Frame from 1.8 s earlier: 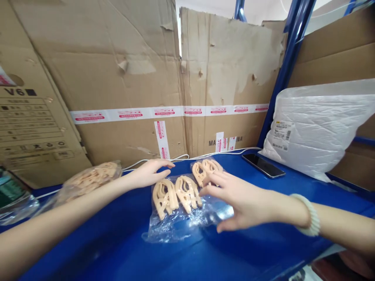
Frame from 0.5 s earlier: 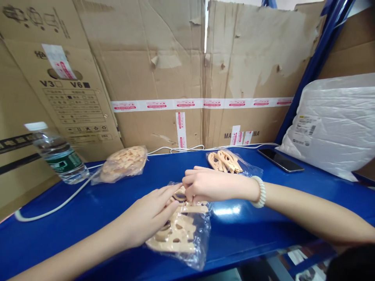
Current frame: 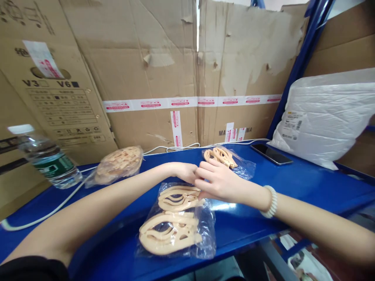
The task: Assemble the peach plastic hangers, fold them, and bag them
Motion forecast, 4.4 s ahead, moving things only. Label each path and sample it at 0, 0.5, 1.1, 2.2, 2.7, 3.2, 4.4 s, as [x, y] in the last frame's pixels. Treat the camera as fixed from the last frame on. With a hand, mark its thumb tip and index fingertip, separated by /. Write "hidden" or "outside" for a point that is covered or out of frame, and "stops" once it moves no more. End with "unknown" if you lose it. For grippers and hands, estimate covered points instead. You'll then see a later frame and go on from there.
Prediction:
clear bag of folded peach hangers: [177, 220] [176, 209] [171, 202] [172, 204] [169, 206] [173, 207] [258, 121]
left hand: [204, 183]/[201, 181] [185, 177]/[182, 175] [157, 173]/[158, 180] [170, 167]/[161, 182] [165, 178]/[162, 180] [168, 188]/[160, 183] [252, 114]/[252, 115]
right hand: [196, 191]/[200, 186] [207, 196]/[202, 191] [192, 187]/[191, 192] [192, 195]/[197, 185] [192, 192]/[193, 190] [190, 195]/[188, 193] [263, 117]/[261, 115]

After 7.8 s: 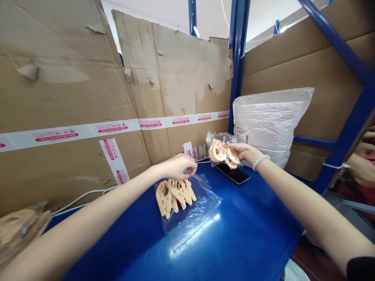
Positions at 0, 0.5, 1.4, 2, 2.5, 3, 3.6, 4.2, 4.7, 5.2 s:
second clear bag of folded peach hangers: [184, 200] [185, 204] [188, 200] [186, 200] [192, 183] [197, 167] [202, 171] [196, 175] stops
clear plastic hanger bag: [18, 230] [18, 230] [18, 230] [18, 230] [18, 230] [18, 230] [18, 230] [10, 244] [21, 238] [104, 228]
left hand: [189, 176]/[193, 180] [160, 198]/[169, 204] [168, 195]/[173, 190] [169, 197]/[155, 182] unknown

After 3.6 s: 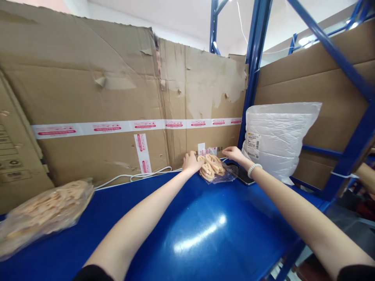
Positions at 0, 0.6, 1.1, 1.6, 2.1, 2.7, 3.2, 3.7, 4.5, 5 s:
clear plastic hanger bag: [47, 209] [49, 212] [55, 210] [120, 211] [141, 205] [129, 233] [131, 225] [123, 201] [55, 192] [42, 206]
bunch of folded peach hangers: hidden hidden hidden hidden hidden hidden hidden [161, 222] [152, 187] [152, 187]
left hand: [203, 161]/[196, 155] [1, 202]/[10, 210] [37, 206]/[13, 222] [94, 219]/[95, 210] [108, 219]/[110, 214] [110, 228]/[121, 223] [108, 193]/[100, 213] [126, 160]/[119, 169] [15, 185]/[8, 196] [65, 197]/[66, 184]
right hand: [223, 153]/[223, 154] [107, 191]/[104, 191] [68, 193]/[71, 194] [121, 199]/[111, 203] [136, 204]/[142, 182] [158, 233]/[128, 223] [159, 232]/[157, 206] [162, 228]/[164, 198] unknown

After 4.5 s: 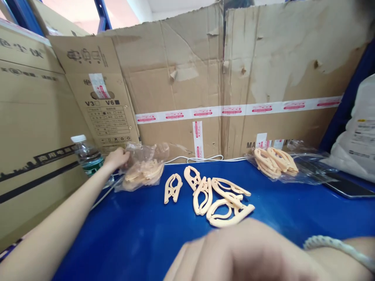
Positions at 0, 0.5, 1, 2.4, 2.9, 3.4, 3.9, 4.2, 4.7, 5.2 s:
clear plastic hanger bag: [146, 158] [142, 166] [143, 169] stops
peach folding hanger with hook: [172, 188] [172, 188] [172, 188] [196, 195] [210, 213] [202, 200] [214, 212] [204, 239] [201, 255] [193, 222]
left hand: [131, 150]/[129, 156] [153, 163]/[151, 155] [158, 186]/[166, 178] [195, 199]/[197, 181] [207, 223]/[204, 210] [189, 188]/[189, 189] [206, 209]/[202, 220] [217, 224]/[216, 225] [214, 222]/[213, 244] [204, 195]/[208, 194]

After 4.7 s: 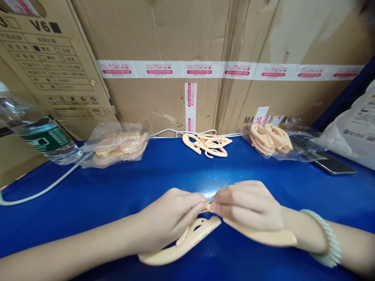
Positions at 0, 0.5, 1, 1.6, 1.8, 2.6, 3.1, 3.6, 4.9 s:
peach folding hanger with hook: [187, 237] [180, 201] [182, 187] [188, 193] [192, 200] [193, 195] [184, 189] [184, 186] [195, 185]
small peach hanger end piece: hidden [238, 170] [236, 177] [243, 173] stops
peach hanger arm: hidden hidden hidden hidden hidden hidden [246, 167] [237, 181] [233, 170]
left hand: [207, 204]/[203, 225] [195, 172]/[200, 171] [188, 167]/[191, 153] [200, 189]/[201, 169] [203, 190]/[204, 183] [198, 183]/[201, 205] [189, 171]/[188, 192] [188, 171]/[188, 188] [202, 188]/[201, 184]
right hand: [225, 217]/[212, 223] [237, 178]/[227, 168] [234, 174]/[226, 157] [217, 221]/[197, 212] [212, 218]/[205, 218] [216, 208]/[217, 216] [237, 183]/[235, 189] [237, 189]/[233, 197] [224, 212]/[204, 197]

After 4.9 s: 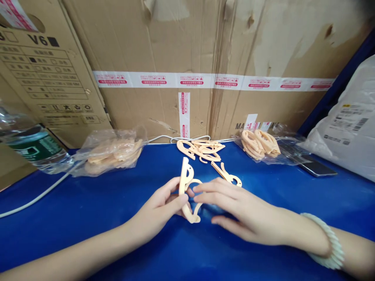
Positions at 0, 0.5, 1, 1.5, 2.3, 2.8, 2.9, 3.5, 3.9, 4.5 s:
peach folding hanger with hook: [188, 191] [187, 192] [184, 197] [193, 207] [189, 218] [172, 222] [172, 215] [184, 197] [189, 204] [191, 203]
small peach hanger end piece: hidden hidden hidden hidden hidden [233, 200] [235, 177] [238, 182] hidden hidden
left hand: [193, 194]/[193, 190] [188, 190]/[192, 186] [179, 188]/[191, 176] [187, 205]/[196, 197] [195, 212]/[184, 225] [187, 193]/[188, 208] [187, 189]/[191, 200] [178, 177]/[178, 180] [184, 182]/[182, 185] [199, 227]/[207, 225]
right hand: [215, 217]/[195, 203] [219, 207]/[202, 196] [221, 175]/[213, 168] [206, 203]/[203, 221] [201, 216]/[214, 234] [218, 183]/[216, 199] [229, 168]/[223, 173] [237, 180]/[236, 186] [210, 221]/[195, 213] [207, 224]/[204, 220]

